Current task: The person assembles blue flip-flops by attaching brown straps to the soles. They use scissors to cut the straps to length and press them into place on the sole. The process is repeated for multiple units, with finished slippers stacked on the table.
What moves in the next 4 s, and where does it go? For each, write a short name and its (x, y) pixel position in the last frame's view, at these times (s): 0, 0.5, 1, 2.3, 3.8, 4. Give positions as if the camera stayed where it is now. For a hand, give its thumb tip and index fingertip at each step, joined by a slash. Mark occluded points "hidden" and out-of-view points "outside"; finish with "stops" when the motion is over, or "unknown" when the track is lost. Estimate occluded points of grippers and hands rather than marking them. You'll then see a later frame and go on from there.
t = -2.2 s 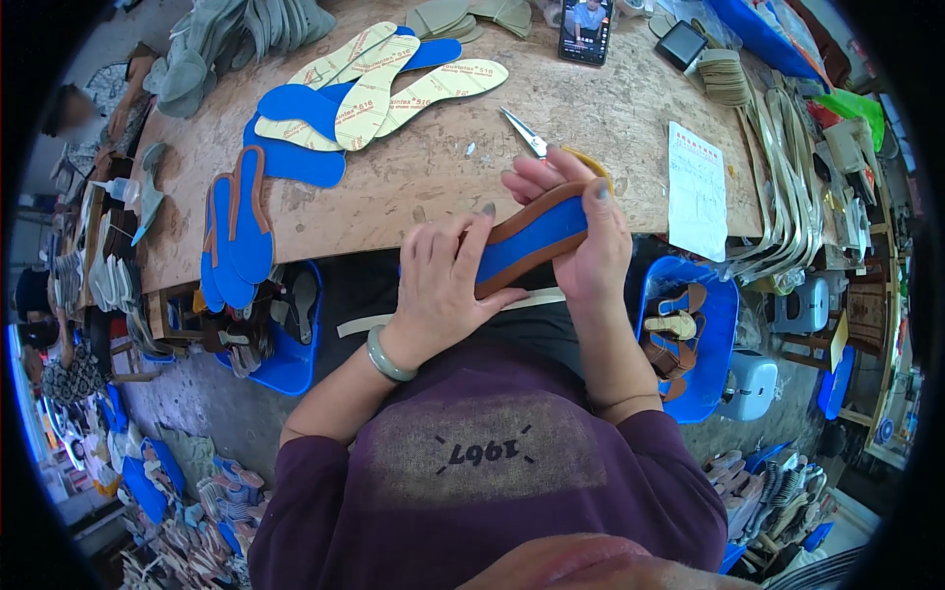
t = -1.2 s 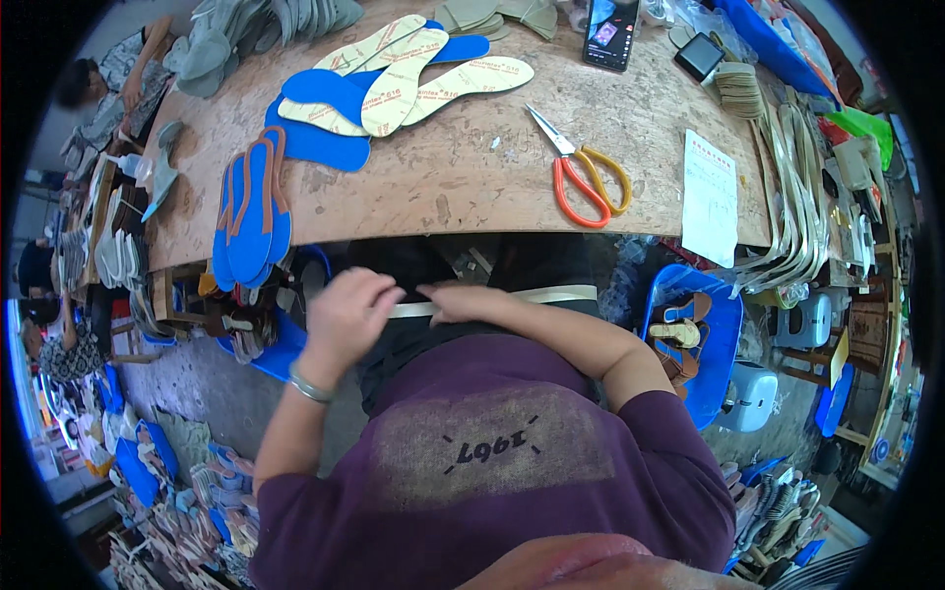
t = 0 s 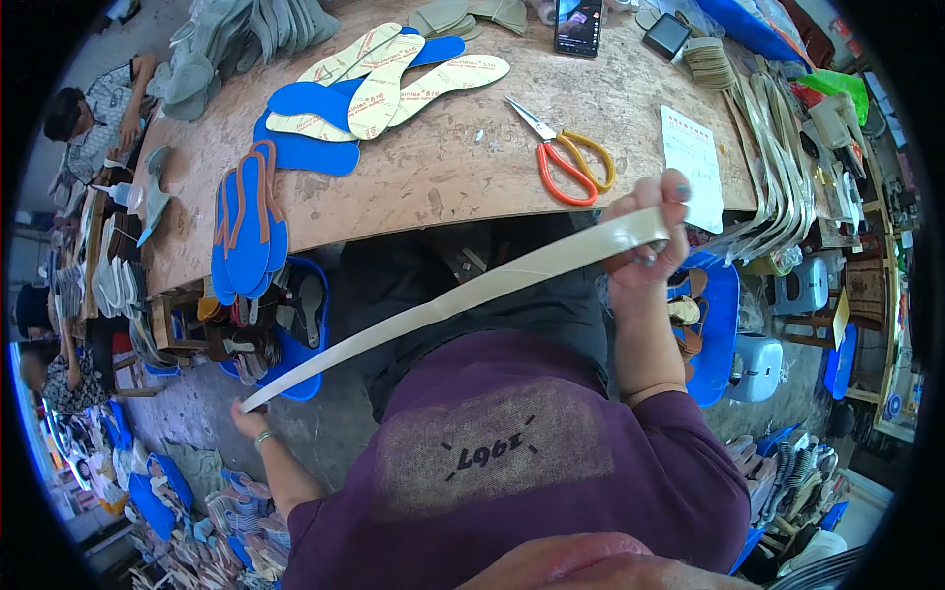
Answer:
long brown and beige strap: (450, 304) (407, 255) (515, 229) (486, 243) (453, 311) (465, 300)
clear backing film strip: hidden hidden hidden hidden (583, 307) (562, 322)
left hand: (240, 400)/(240, 395) (440, 331)/(448, 325) (501, 227)/(508, 177) (472, 270)/(480, 248) (195, 395)/(196, 401) (238, 404)/(235, 407)
right hand: (687, 201)/(674, 199) (461, 283)/(406, 244) (509, 226)/(499, 211) (479, 292)/(463, 290) (732, 277)/(727, 275) (681, 317)/(679, 313)

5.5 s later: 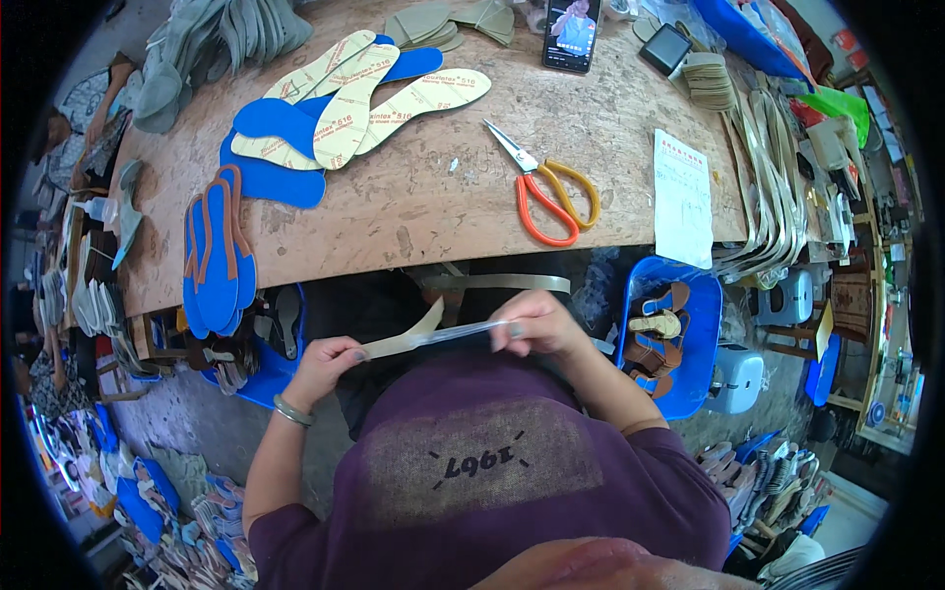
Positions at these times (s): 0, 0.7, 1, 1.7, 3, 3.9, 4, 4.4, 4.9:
long brown and beige strap: (431, 317) (391, 310) (403, 276) (473, 298) (463, 278) (463, 283) (462, 283) (468, 331) (433, 298)
clear backing film strip: (470, 330) (598, 295) (602, 331) hidden hidden hidden hidden hidden hidden
left hand: (362, 354)/(365, 358) (340, 365)/(348, 366) (357, 352)/(373, 347) (460, 335)/(468, 340) (440, 328)/(445, 337) (447, 327)/(449, 324) (451, 336)/(453, 336) (419, 357)/(426, 371) (295, 374)/(302, 381)
right hand: (509, 333)/(495, 345) (587, 307)/(582, 307) (564, 369)/(560, 368) (503, 327)/(499, 298) (456, 321)/(452, 310) (455, 324)/(468, 320) (452, 335)/(471, 329) (483, 347)/(504, 340) (629, 300)/(651, 304)

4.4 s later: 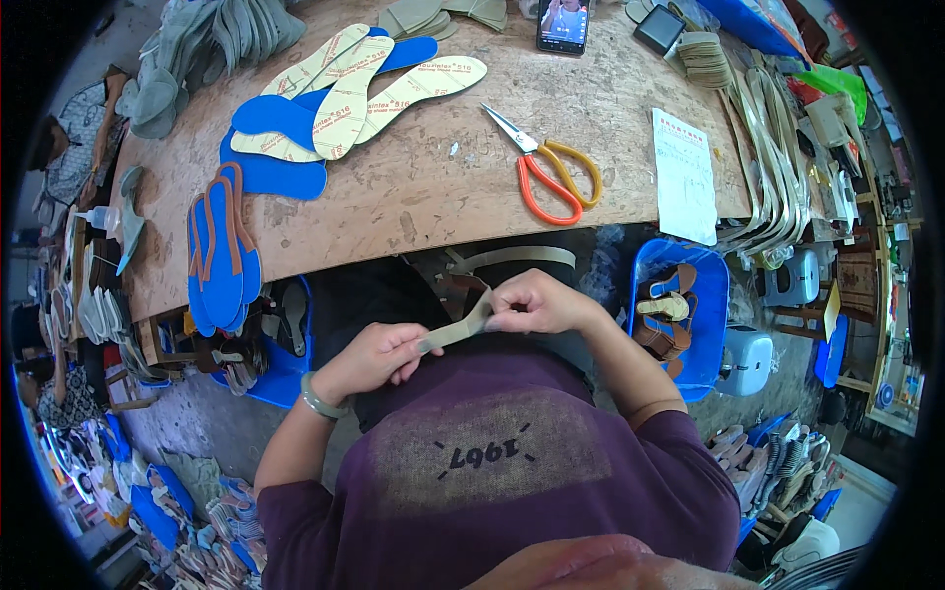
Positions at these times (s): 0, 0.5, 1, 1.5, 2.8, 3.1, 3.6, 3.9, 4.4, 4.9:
long brown and beige strap: (475, 314) (439, 285) (448, 292) (484, 272) (496, 260) (478, 270) (479, 309) (484, 316) (448, 303) (453, 285)
left hand: (428, 342)/(435, 357) (304, 367)/(311, 375) (335, 360)/(340, 365) (391, 344)/(404, 352) (447, 313)/(451, 319) (453, 302)/(469, 289) (464, 320)/(470, 320) (434, 339)/(445, 345) (316, 374)/(321, 380) (356, 359)/(369, 356)
right hand: (491, 330)/(512, 322) (636, 278)/(659, 282) (597, 287)/(602, 288) (429, 346)/(409, 320) (460, 293)/(460, 289) (498, 260)/(497, 257) (480, 321)/(501, 318) (526, 303)/(548, 314) (671, 257)/(670, 274) (611, 269)/(602, 270)

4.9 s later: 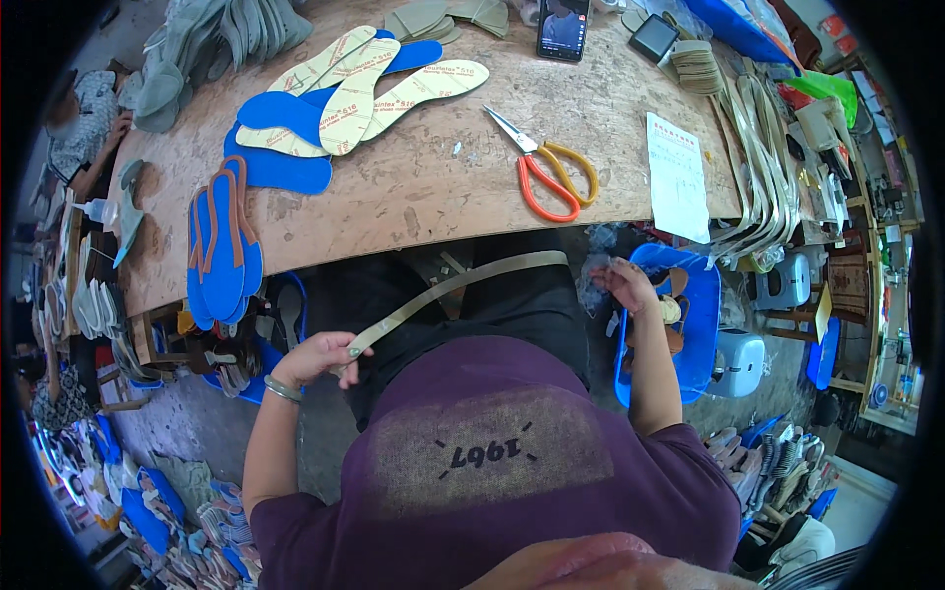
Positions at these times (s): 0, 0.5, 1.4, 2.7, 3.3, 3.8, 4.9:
long brown and beige strap: (450, 283) (475, 291) (478, 266) (448, 320) (457, 324) (518, 310) (457, 308)
clear backing film strip: hidden hidden hidden (628, 256) (598, 291) hidden (569, 248)
left hand: (354, 356)/(366, 354) (464, 300)/(478, 308) (476, 279)/(486, 278) (317, 367)/(319, 379) (369, 327)/(363, 321) (519, 305)/(514, 312) (341, 360)/(344, 371)
right hand: (604, 271)/(596, 272) (484, 303)/(474, 280) (501, 259)/(504, 258) (725, 230)/(723, 229) (633, 266)/(633, 260) (535, 308)/(535, 303) (641, 210)/(649, 194)

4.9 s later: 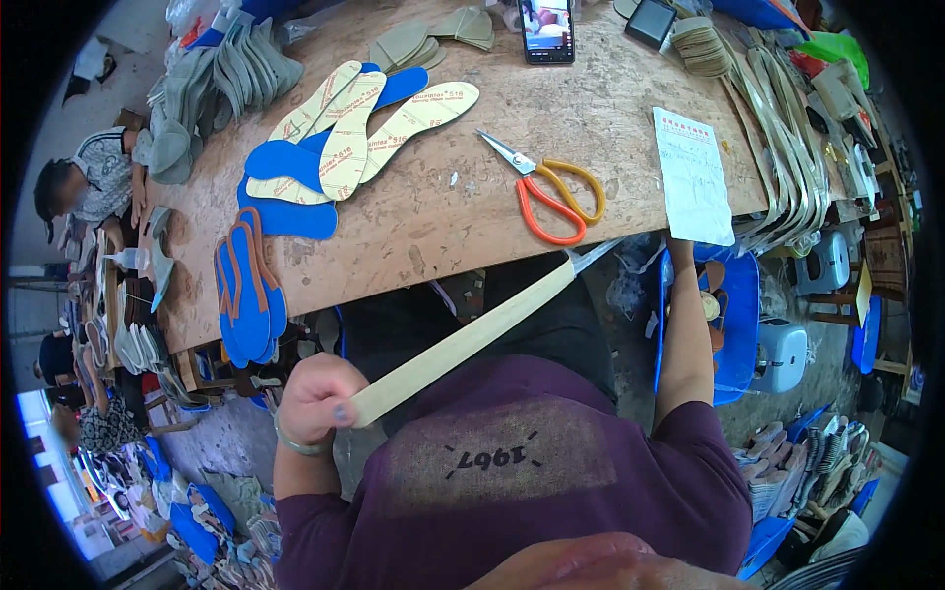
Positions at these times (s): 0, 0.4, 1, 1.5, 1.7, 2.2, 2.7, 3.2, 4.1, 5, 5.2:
long brown and beige strap: (465, 344) (195, 361) (559, 299) (569, 303) (573, 300) (598, 329) (557, 339) (388, 352) (421, 263) (443, 279) (436, 288)
orange and yellow scissors: (540, 181) (540, 181) (540, 181) (540, 181) (540, 181) (540, 181) (540, 181) (540, 181) (532, 176) (545, 303) (515, 332)
left hand: (344, 410)/(352, 416) (296, 386)/(321, 393) (581, 356)/(575, 364) (497, 315)/(491, 342) (499, 320)/(491, 342) (426, 360)/(422, 368) (432, 350)/(436, 357) (155, 500)/(155, 490) (400, 244)/(406, 225) (421, 296)/(441, 295) (418, 307)/(436, 306)
right hand: (665, 208)/(672, 190) (649, 244)/(653, 234) (613, 333)/(545, 302) (721, 214)/(708, 199) (732, 210)/(719, 198) (831, 262)/(823, 243) (469, 345)/(441, 302) (466, 322)/(454, 312) (564, 202)/(544, 167) (566, 351)/(525, 269) (522, 386)/(513, 321)

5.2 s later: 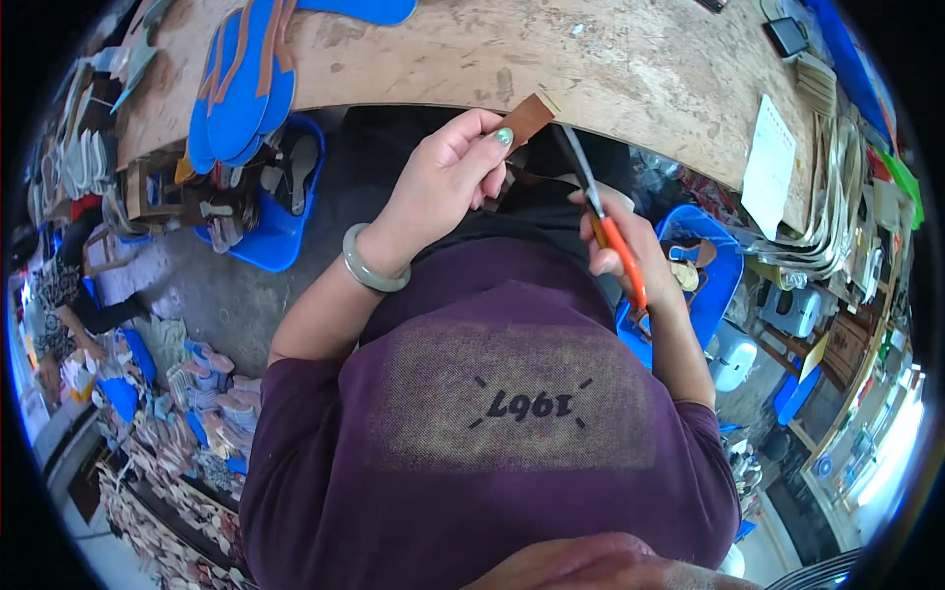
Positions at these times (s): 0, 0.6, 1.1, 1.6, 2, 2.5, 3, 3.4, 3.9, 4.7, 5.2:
long brown and beige strap: (520, 125) (520, 159) (512, 164) (476, 159) (473, 123) outside outside (441, 2) (423, 18) (633, 101) (590, 81)
orange and yellow scissors: (596, 211) (572, 225) (641, 37) (662, 39) stops
plain blue insole: outside outside outside outside hidden (360, 38) (328, 19) (340, 53) (316, 59) (505, 24) (520, 35)
cream insole with red print: outside outside outside outside outside outside outside (541, 5) outside hidden hidden
left hand: (503, 134)/(518, 143) (509, 164)/(515, 173) (491, 164)/(512, 151) (450, 157)/(475, 153) (443, 126)/(471, 101) outside outside (379, 9)/outside (347, 12)/outside outside (539, 15)/(551, 8)
right hand: (597, 273)/(579, 199) (551, 278)/(560, 212) (636, 47)/(639, 14) outside outside (522, 127)/(514, 68) (538, 86)/(554, 9) (570, 41)/outside outside (648, 39)/(638, 17) (598, 25)/(593, 8)

